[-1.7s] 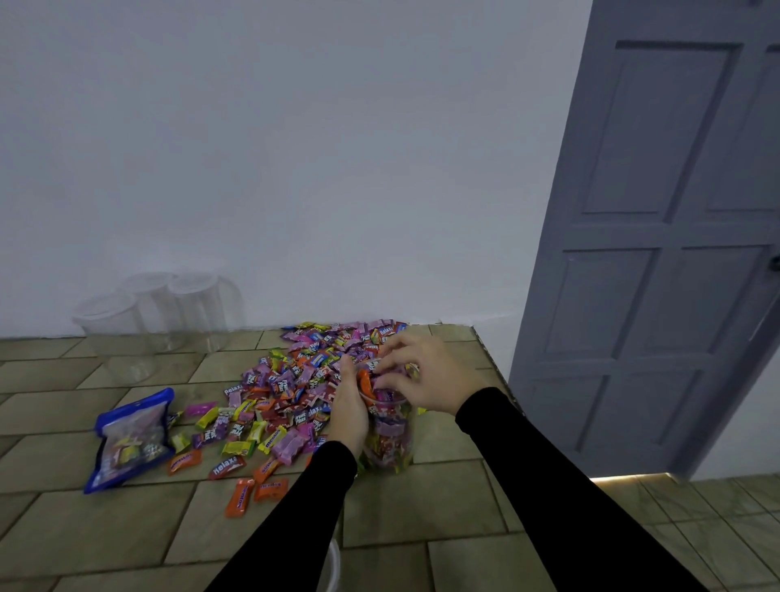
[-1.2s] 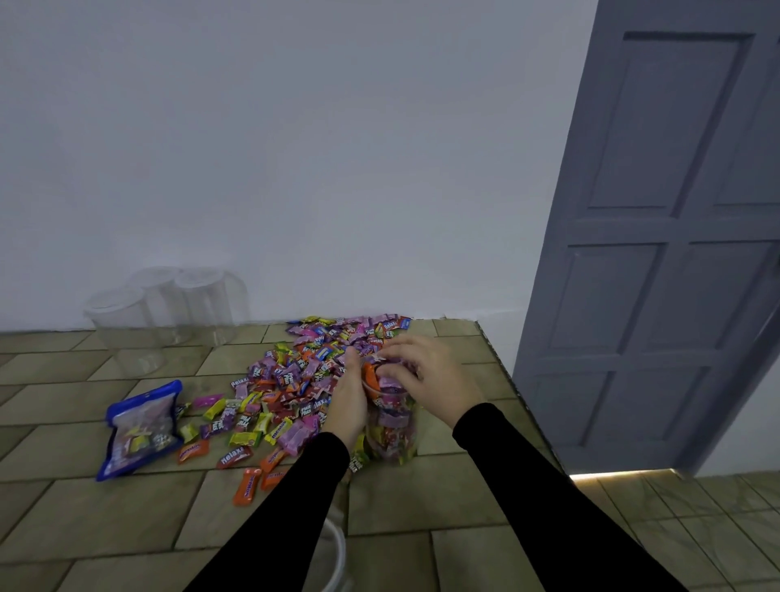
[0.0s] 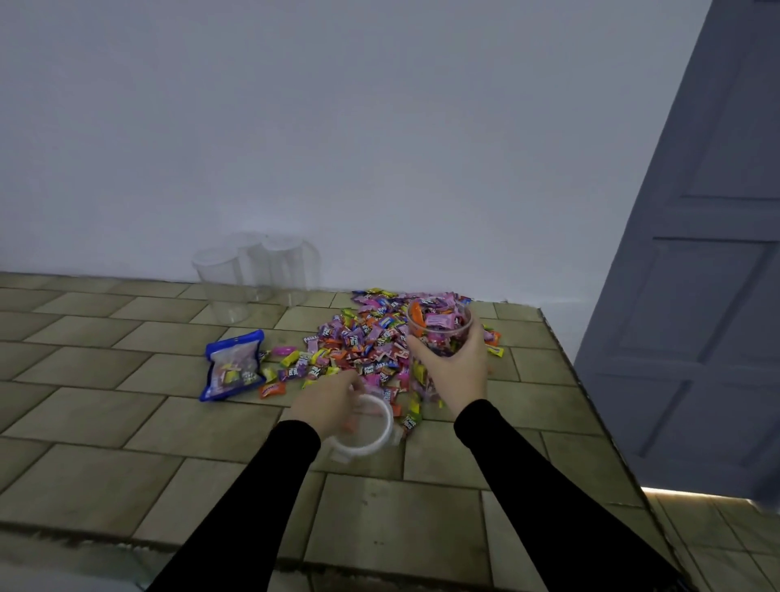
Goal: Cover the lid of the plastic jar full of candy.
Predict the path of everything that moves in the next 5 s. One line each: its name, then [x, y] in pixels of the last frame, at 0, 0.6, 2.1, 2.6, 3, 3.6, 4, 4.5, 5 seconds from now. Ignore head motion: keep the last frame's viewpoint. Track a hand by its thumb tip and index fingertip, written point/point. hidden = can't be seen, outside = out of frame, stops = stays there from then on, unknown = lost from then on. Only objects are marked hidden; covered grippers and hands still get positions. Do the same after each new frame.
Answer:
clear plastic jar full of candy: [438, 342] [351, 290] [285, 289] stops
round white-rimmed jar lid: [361, 425] [288, 341] [249, 332] stops
clear plastic jar: [288, 271] [288, 271] [288, 271] [288, 271] [297, 258] [307, 220] [354, 244] [442, 329] [469, 369]
round white-rimmed jar lid: [283, 243] [283, 243] [283, 243] [283, 243] [288, 239] [297, 190] [349, 212] [446, 288] [474, 334]
left hand: [354, 398]/[358, 388] [262, 331]/[268, 324] [238, 288]/[242, 296] [284, 234]/[273, 231] [299, 248]/[285, 229] [312, 200]/[296, 176] [369, 222]/[349, 196] [477, 303]/[440, 263] [510, 354]/[464, 315]
right hand: [406, 336]/[453, 306] [324, 283]/[360, 258] [302, 252]/[311, 250] [298, 274]/[311, 263] [297, 266]/[299, 258] [308, 233]/[309, 202] [337, 258]/[352, 217] [428, 330]/[436, 300] [459, 382]/[464, 337]

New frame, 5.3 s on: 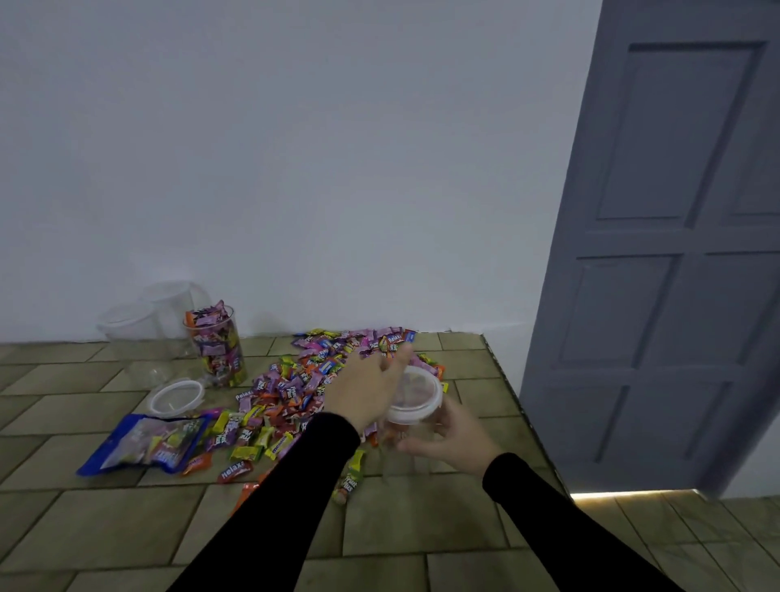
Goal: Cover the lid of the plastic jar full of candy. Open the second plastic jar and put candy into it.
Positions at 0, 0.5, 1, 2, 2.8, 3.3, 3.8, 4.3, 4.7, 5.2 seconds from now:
clear plastic jar: [408, 425] [410, 438] [414, 441] [408, 423] [407, 423] [408, 422] [416, 414] [425, 417] [442, 419] [442, 419]
round white-rimmed jar lid: [409, 393] [410, 398] [413, 401] [407, 386] [406, 385] [398, 355] [357, 495] [385, 514] [398, 520] [398, 520]
left hand: [410, 345]/[393, 377] [431, 367]/[390, 389] [447, 366]/[423, 385] [391, 401]/[392, 350] [424, 412]/[423, 367] [419, 364]/[413, 340] [369, 473]/[373, 468] [400, 491]/[401, 480] [383, 433]/[379, 437] [284, 427]/[270, 421]
right hand: [395, 448]/[406, 395] [406, 452]/[408, 402] [404, 458]/[406, 395] [398, 447]/[399, 403] [396, 451]/[399, 405] [400, 454]/[414, 414] [406, 457]/[416, 409] [403, 455]/[431, 397] [385, 364]/[428, 316] [298, 404]/[303, 396]

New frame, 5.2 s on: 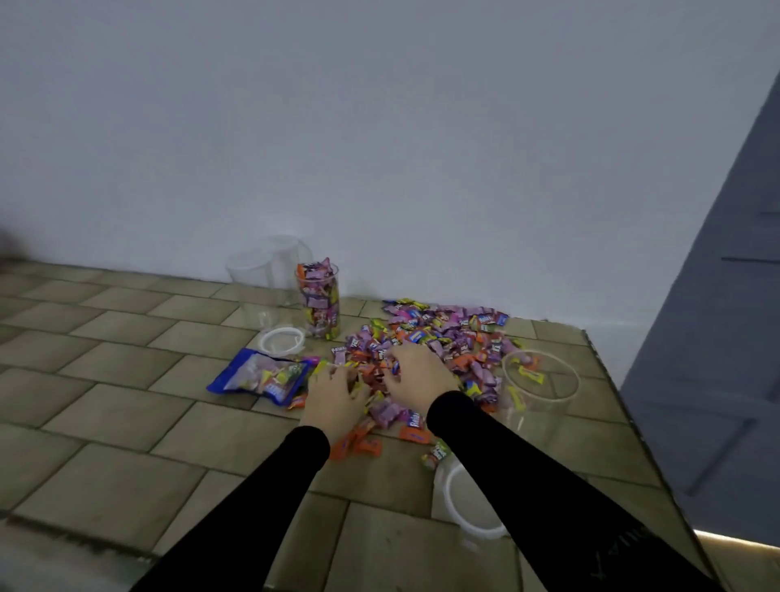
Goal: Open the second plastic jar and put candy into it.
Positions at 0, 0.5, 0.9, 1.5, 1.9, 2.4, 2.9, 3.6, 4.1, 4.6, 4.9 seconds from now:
handful of wrapped candies: hidden hidden hidden hidden hidden hidden [313, 363] [329, 325] [378, 291] [480, 310] [485, 324]
handful of wrapped candies: hidden hidden hidden hidden hidden hidden [351, 343] [376, 305] [449, 264] [559, 312] [556, 317]
left hand: [366, 384]/[353, 377] [342, 359]/[322, 348] [328, 350]/[313, 347] [335, 358]/[335, 349] [334, 363]/[323, 359] [327, 362]/[320, 355] [325, 363]/[317, 354] [344, 318]/[338, 329] [397, 275]/[395, 286] [507, 294]/[501, 302] [513, 308]/[507, 320]
right hand: [384, 364]/[387, 358] [348, 348]/[346, 340] [327, 343]/[340, 332] [342, 346]/[350, 343] [330, 347]/[340, 345] [335, 350]/[345, 348] [344, 337]/[343, 340] [371, 300]/[366, 295] [444, 254]/[438, 246] [557, 301]/[550, 290] [555, 307]/[550, 297]

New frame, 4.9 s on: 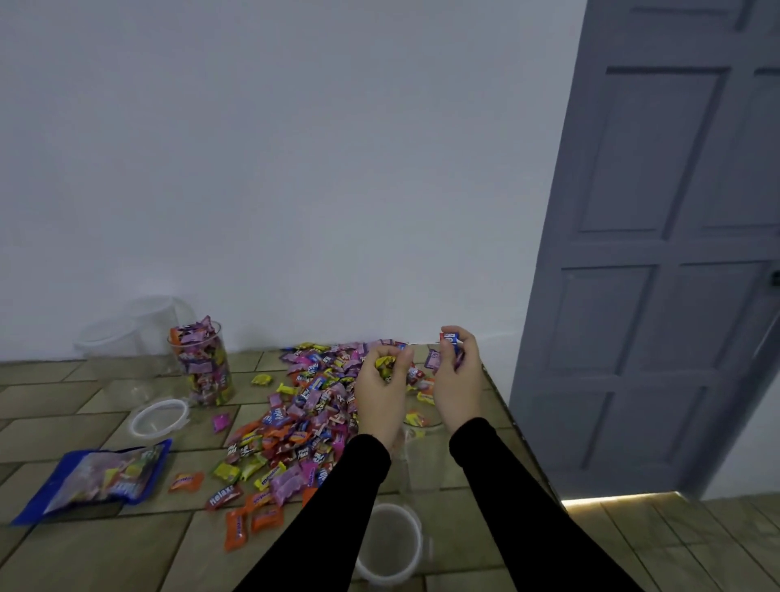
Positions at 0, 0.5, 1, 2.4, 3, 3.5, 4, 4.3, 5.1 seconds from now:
handful of wrapped candies: hidden hidden hidden hidden hidden hidden hidden [253, 423] [245, 376]
handful of wrapped candies: hidden hidden hidden hidden hidden hidden hidden [284, 405] [292, 374]
left hand: [409, 345]/[405, 357] [408, 351]/[411, 369] [400, 354]/[411, 364] [381, 370]/[421, 386] [256, 441]/[227, 430] [253, 446]/[242, 423] [263, 423]/[256, 415] [260, 416]/[258, 416] [254, 356]/[263, 367]
right hand: [446, 338]/[441, 329] [449, 337]/[443, 329] [450, 340]/[443, 331] [414, 365]/[412, 358] [275, 435]/[278, 417] [263, 453]/[268, 428] [272, 420]/[283, 406] [276, 401]/[281, 395] [299, 364]/[294, 368]

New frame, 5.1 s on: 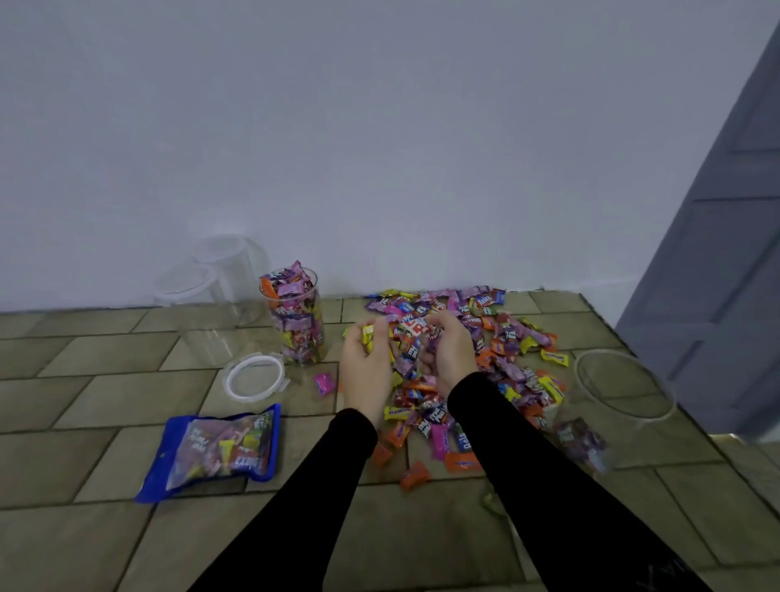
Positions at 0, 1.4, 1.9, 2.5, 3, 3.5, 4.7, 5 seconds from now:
handful of wrapped candies: [369, 337] [620, 331] [601, 323] hidden hidden hidden hidden hidden
handful of wrapped candies: [422, 333] [647, 298] [656, 301] [647, 302] [646, 303] [658, 305] hidden hidden
left hand: [380, 313]/[387, 326] [659, 301]/[648, 315] [627, 298]/[622, 305] [627, 309]/[636, 310] [593, 320]/[602, 318] [575, 322]/[622, 343] [536, 327]/[584, 346] [486, 349]/[492, 359]
right hand: [428, 322]/[424, 327] [662, 279]/[648, 298] [669, 285]/[654, 298] [661, 284]/[648, 302] [655, 284]/[648, 299] [628, 330]/[645, 298] [597, 298]/[591, 296] [489, 322]/[483, 325]

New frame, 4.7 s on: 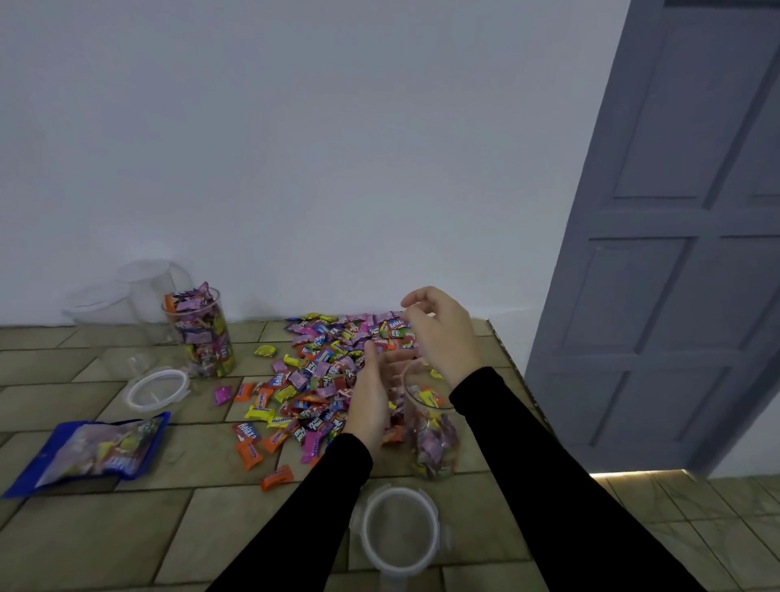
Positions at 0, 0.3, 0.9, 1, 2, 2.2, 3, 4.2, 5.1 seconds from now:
handful of wrapped candies: hidden hidden hidden hidden [275, 382] [276, 373] [319, 297] [413, 339] hidden
handful of wrapped candies: hidden hidden hidden hidden [312, 360] [311, 346] [361, 267] [455, 300] [447, 304]
left hand: [369, 338]/[416, 357] [330, 358]/[340, 369] [304, 393]/[286, 374] [302, 387]/[288, 372] [279, 380]/[277, 396] [280, 372]/[274, 386] [327, 296]/[320, 319] [417, 343]/[407, 356] [381, 336]/[444, 361]
right hand: [405, 311]/[399, 309] [324, 332]/[322, 336] [311, 386]/[315, 372] [309, 389]/[320, 381] [306, 356]/[311, 366] [306, 342]/[311, 346] [369, 255]/[360, 267] [472, 291]/[445, 302] [457, 291]/[439, 306]

